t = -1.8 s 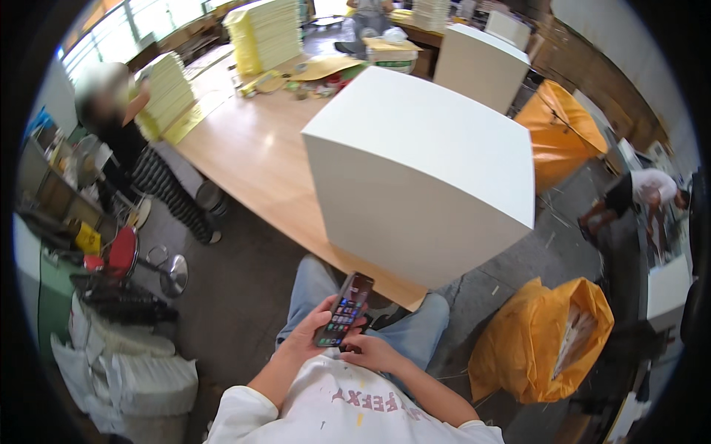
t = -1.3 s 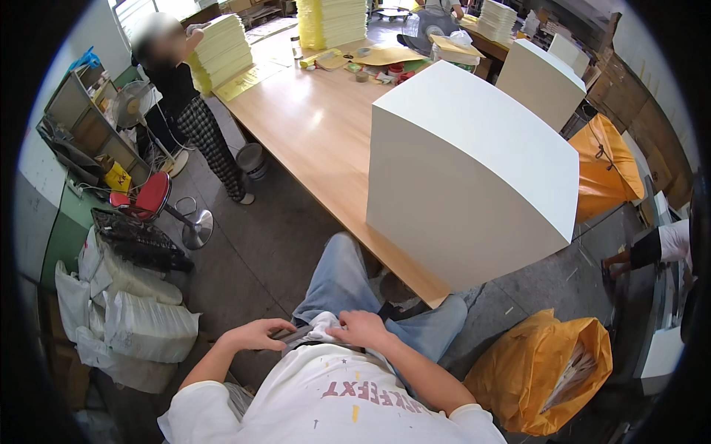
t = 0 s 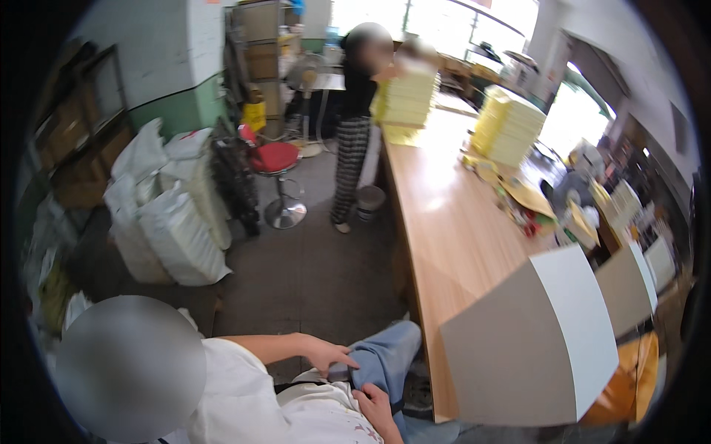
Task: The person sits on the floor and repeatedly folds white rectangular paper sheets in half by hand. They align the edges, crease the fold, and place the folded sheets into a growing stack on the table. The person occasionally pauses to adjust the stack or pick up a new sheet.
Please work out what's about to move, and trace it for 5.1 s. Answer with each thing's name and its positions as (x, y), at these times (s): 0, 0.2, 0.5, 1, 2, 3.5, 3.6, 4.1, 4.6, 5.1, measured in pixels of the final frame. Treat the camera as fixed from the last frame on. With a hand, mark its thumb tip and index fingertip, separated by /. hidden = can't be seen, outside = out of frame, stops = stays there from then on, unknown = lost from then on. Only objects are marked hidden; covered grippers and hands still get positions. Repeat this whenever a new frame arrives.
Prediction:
left hand: (328, 379)/(359, 369) (354, 375)/(377, 370) (350, 378)/(372, 373) (345, 376)/(348, 373) (559, 329)/(576, 325) (591, 277)/(601, 270) (578, 349)/(581, 349) unknown
right hand: (354, 391)/(362, 397) (356, 393)/(361, 398) (357, 398)/(365, 404) (389, 414)/(385, 417) (623, 423)/(625, 419) (566, 443)/(559, 438) (563, 427)/(552, 428) (560, 427)/(549, 432) (547, 431)/(533, 440) (569, 420)/(554, 436)

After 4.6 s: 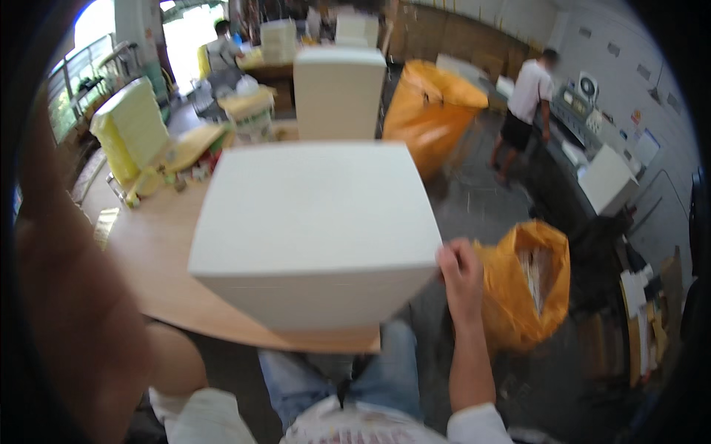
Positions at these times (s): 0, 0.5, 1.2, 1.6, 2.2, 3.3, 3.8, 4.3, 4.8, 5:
batch of white paper sheets: (317, 206) (317, 206) (317, 206) (317, 206) (314, 169) (320, 157) stops
right hand: (443, 249)/(446, 263) (444, 222)/(456, 241) (446, 220)/(457, 242) (443, 221)/(453, 246) (416, 181)/(439, 209) (432, 160)/(432, 195) (444, 160)/(442, 198) (445, 159)/(451, 194) (443, 159)/(448, 192) (449, 161)/(454, 196)

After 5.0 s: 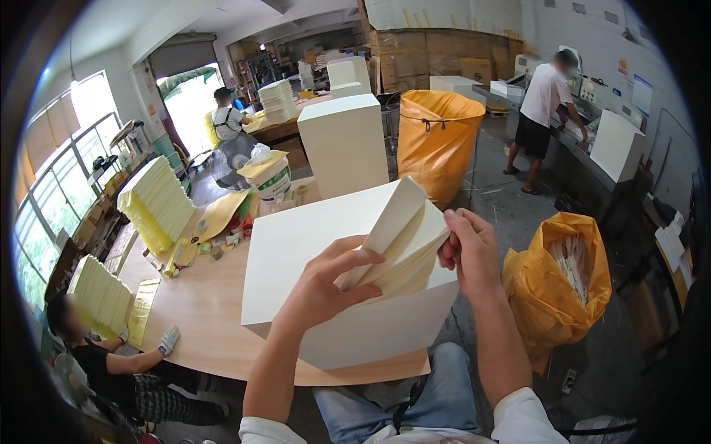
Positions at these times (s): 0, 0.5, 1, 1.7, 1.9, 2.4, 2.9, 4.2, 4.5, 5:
batch of white paper sheets: (342, 231) (361, 231) (358, 233) (339, 232) (339, 230) (338, 232) (337, 232) (332, 232) (342, 242) (336, 243)
left hand: (378, 293)/(382, 260) (378, 301)/(389, 265) (379, 289)/(380, 249) (384, 286)/(395, 260) (386, 299)/(394, 259) (382, 281)/(393, 258) (384, 283)/(391, 249) (388, 297)/(402, 264) (404, 295)/(416, 252) (410, 286)/(404, 255)
right hand: (450, 211)/(461, 239) (394, 310)/(392, 284) (454, 264)/(463, 271) (440, 221)/(452, 248) (443, 221)/(455, 248) (441, 218)/(446, 245) (430, 227)/(442, 253) (411, 296)/(413, 278) (413, 311)/(406, 286) (457, 274)/(460, 270)

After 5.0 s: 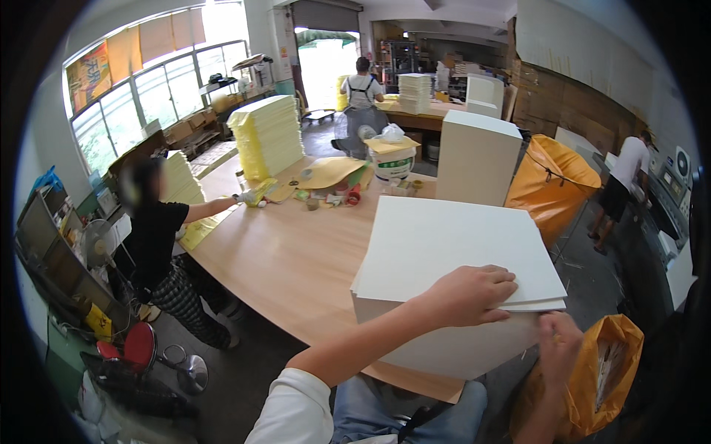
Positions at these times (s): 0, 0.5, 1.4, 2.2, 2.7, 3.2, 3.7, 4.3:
batch of white paper sheets: (458, 250) (460, 248) (476, 244) (484, 241) (478, 239) (482, 236) (481, 237) (474, 237)
left hand: (505, 317)/(512, 287) (501, 299)/(540, 282) (490, 322)/(520, 287) (495, 307)/(521, 288) (494, 303)/(511, 293) (489, 308)/(516, 287) (493, 317)/(512, 293) (496, 310)/(516, 293)
right hand: (543, 323)/(546, 321) (557, 299)/(561, 321) (558, 277)/(555, 303) (577, 276)/(551, 306) (552, 275)/(547, 304) (557, 277)/(552, 304) stops

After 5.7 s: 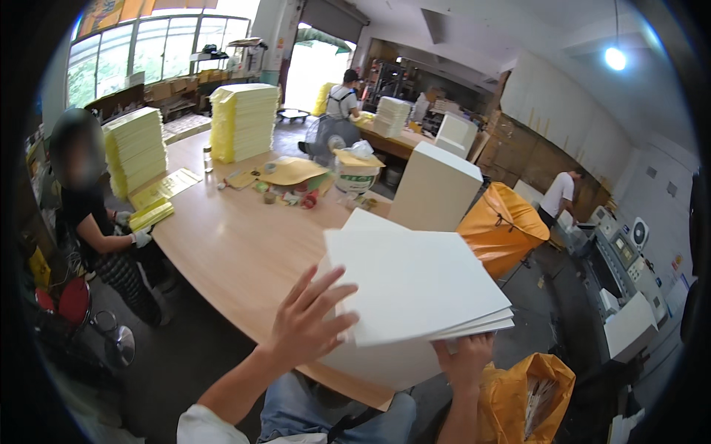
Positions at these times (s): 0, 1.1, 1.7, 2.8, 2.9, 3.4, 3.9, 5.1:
batch of white paper sheets: (417, 283) (231, 229) (233, 295) (254, 287) stops
left hand: (337, 322)/(345, 315) (191, 278)/(198, 272) (220, 316)/(230, 321) (434, 303)/(441, 295) (435, 304)/(443, 296) (435, 313)/(443, 304) (437, 313)/(446, 303) (423, 326)/(440, 300)
right hand: (433, 338)/(454, 321) (421, 338)/(445, 316) (422, 338)/(447, 316) (483, 335)/(490, 354) (492, 324)/(499, 346) (506, 308)/(500, 331) (509, 303)/(501, 325) (497, 295)/(492, 318)

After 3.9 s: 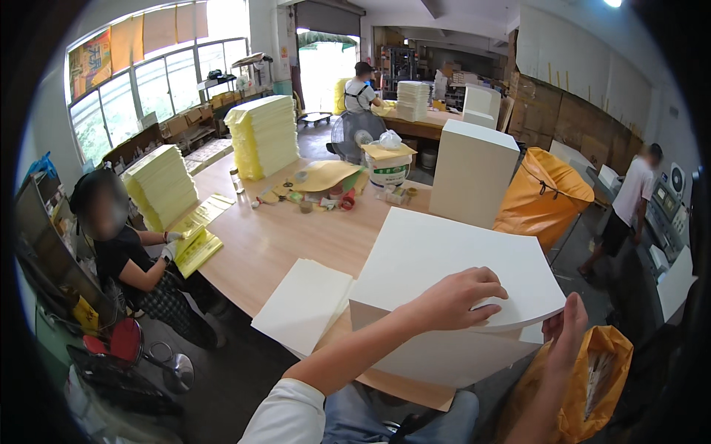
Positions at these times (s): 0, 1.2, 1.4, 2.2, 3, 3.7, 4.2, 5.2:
left hand: (495, 311)/(504, 299) (481, 327)/(498, 297) (479, 326)/(493, 296) (484, 324)/(502, 297) (478, 332)/(503, 303) (488, 316)/(509, 284) (489, 313)/(508, 302) (489, 322)/(506, 303)
right hand: (569, 291)/(562, 316) (556, 284)/(553, 310) (555, 285)/(549, 311) (552, 282)/(547, 307) (482, 345)/(491, 323) (538, 326)/(542, 340) (549, 292)/(550, 317) (551, 286)/(551, 312)

